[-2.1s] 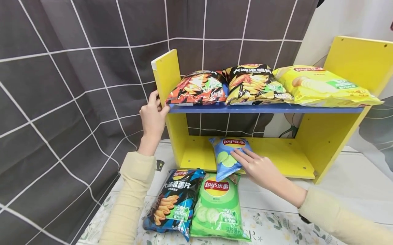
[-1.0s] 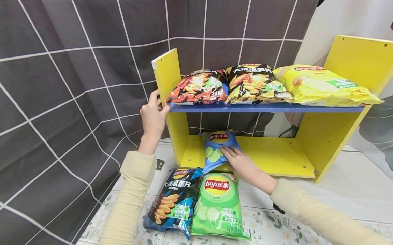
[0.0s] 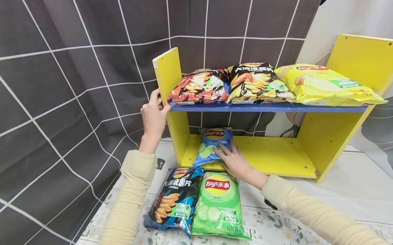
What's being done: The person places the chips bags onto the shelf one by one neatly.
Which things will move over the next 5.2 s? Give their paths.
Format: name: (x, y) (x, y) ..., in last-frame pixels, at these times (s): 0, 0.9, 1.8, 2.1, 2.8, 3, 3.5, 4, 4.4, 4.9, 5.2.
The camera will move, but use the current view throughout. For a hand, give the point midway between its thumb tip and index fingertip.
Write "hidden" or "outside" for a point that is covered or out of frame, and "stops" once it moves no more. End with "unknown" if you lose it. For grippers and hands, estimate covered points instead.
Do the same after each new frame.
blue lime Lay's chips bag: (214, 146) (205, 146) stops
green cucumber Lay's chips bag: (219, 204) (219, 204) (219, 204) (219, 204) (219, 204) (217, 204) (222, 206) (223, 204) (226, 200) (236, 202) (245, 180)
right hand: (219, 156) (210, 157) (216, 172) (216, 188) (217, 223) (218, 222) (223, 227) (227, 215) (235, 206) (248, 207) (262, 186)

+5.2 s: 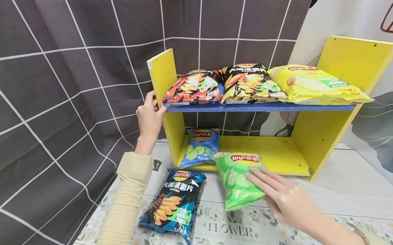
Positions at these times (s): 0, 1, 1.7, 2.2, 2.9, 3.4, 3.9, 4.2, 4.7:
green cucumber Lay's chips bag: (240, 178) (245, 163) (242, 157) (239, 149) (235, 146) (236, 147) (237, 148) (233, 145) (233, 145)
right hand: (257, 184) (253, 168) (250, 169) (249, 161) (245, 160) (245, 161) (235, 160) (217, 169) (184, 202)

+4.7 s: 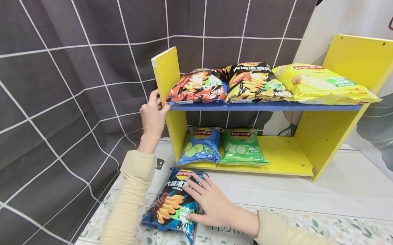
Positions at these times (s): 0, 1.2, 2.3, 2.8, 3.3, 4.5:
black and blue wavy chips bag: (176, 201) (180, 198) (197, 201) (221, 195) (255, 168) (284, 148)
right hand: (187, 201) (183, 215) (206, 208) (240, 213) (286, 177) (306, 156)

